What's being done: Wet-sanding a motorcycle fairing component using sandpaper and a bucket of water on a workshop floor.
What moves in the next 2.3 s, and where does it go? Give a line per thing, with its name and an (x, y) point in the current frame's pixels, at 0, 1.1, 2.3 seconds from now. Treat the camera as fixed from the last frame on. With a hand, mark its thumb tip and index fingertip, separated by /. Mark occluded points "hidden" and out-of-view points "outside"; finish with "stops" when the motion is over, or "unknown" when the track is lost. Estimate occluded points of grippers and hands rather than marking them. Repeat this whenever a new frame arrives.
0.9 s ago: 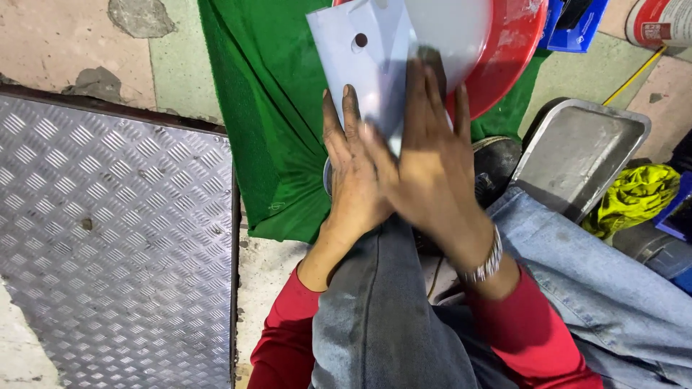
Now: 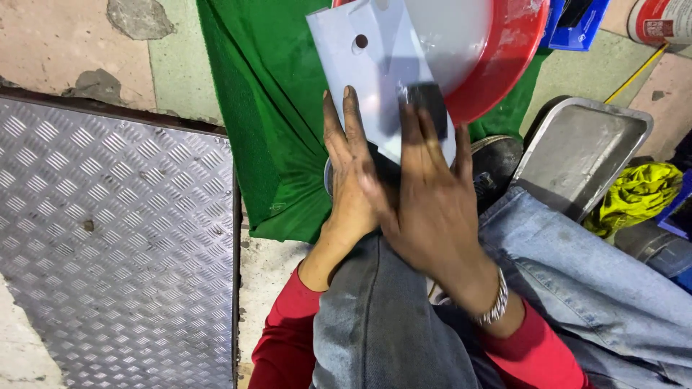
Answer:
dark piece of sandpaper: (427, 108) (417, 48) (406, 86)
left hand: (375, 145)/(350, 94) (431, 179)/(345, 95) (383, 145)/(349, 101)
right hand: (364, 176)/(410, 108) (374, 112)/(412, 50) (358, 149)/(404, 84)

